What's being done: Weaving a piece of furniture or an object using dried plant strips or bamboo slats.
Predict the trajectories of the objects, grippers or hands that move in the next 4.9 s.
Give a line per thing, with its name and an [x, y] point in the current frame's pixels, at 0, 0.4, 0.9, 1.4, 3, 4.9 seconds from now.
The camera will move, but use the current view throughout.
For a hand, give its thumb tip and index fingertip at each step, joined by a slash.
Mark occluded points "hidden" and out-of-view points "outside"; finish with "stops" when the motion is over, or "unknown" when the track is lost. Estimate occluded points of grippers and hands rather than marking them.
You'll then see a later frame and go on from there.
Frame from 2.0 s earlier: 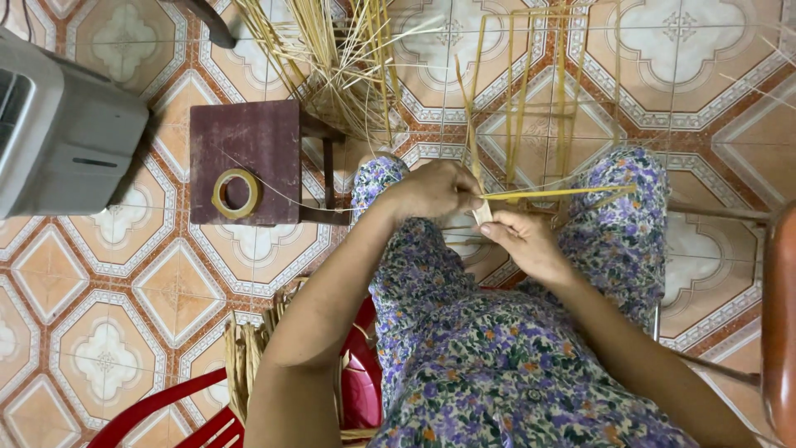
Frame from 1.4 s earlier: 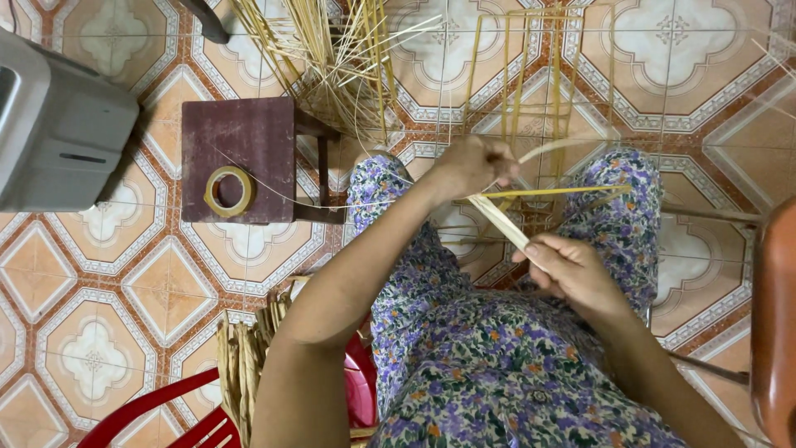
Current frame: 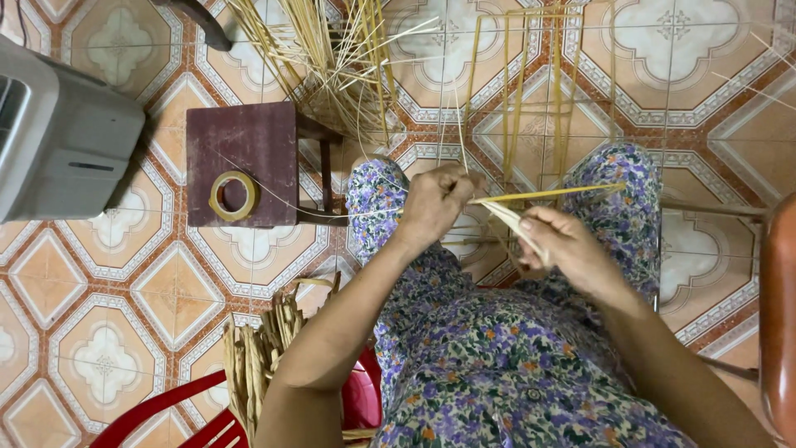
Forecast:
yellow wire frame: [516, 195] [518, 194] [516, 195] [515, 199] [504, 213] [510, 197]
flat dried plant strip: [517, 227] [531, 130] [601, 211] [496, 243] [472, 199] [475, 166]
left hand: [466, 181]/[478, 189] [490, 211]/[485, 198] [486, 194]/[488, 199] [475, 169]/[468, 197] [477, 203]/[468, 214] [471, 194]/[474, 189]
right hand: [526, 224]/[516, 232] [540, 121]/[515, 134] [603, 148]/[581, 158] [496, 234]/[487, 248] outside outside

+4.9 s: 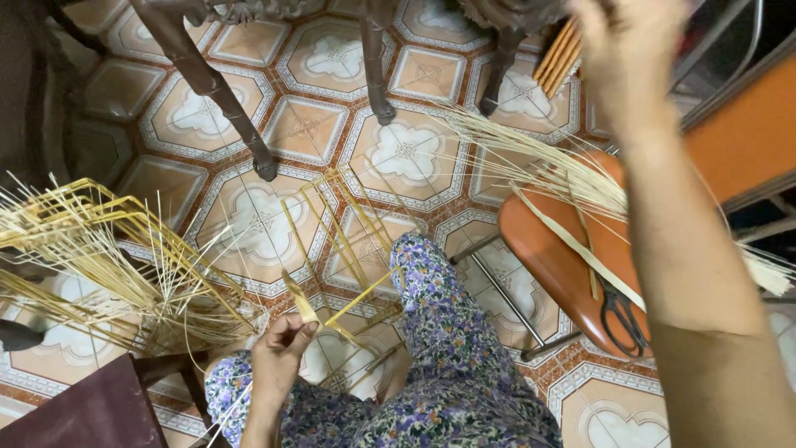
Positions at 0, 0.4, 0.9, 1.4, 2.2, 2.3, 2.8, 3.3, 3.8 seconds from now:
flat dried plant strip: [302, 305] [310, 305] [314, 315] [292, 292] [346, 245] [332, 255] [333, 268] [330, 296] [342, 338]
long thin pale cane strand: hidden [407, 224] [402, 272] [411, 257] [412, 248] [397, 244] [425, 235] [424, 239] [422, 243]
left hand: [312, 327]/[313, 322] [315, 327]/[315, 318] [317, 328]/[315, 320] [324, 325]/[318, 321] [366, 227]/[370, 216] [353, 214]/[350, 199] [318, 329]/[311, 309] [330, 325]/[323, 308] [325, 330]/[328, 321]
right hand: [583, 21]/[579, 20] [371, 215]/[370, 212] [343, 284]/[345, 279] [339, 300]/[337, 295] [343, 307]/[337, 305] [339, 313]/[332, 308] [336, 295]/[338, 295] [339, 298]/[344, 301] [357, 301]/[352, 301]

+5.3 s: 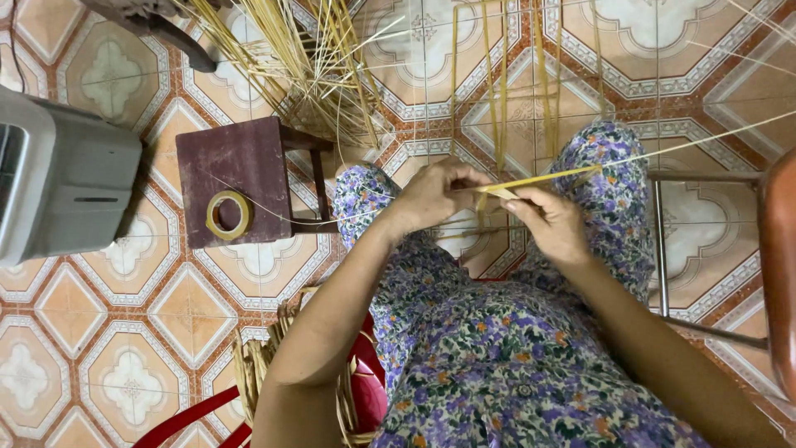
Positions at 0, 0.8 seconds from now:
flat dried plant strip: [504, 194] [504, 128]
long thin pale cane strand: [647, 154] [666, 139]
left hand: [479, 198]/[486, 190] [493, 178]/[490, 187]
right hand: [512, 207]/[508, 198] [581, 96]/[546, 101]

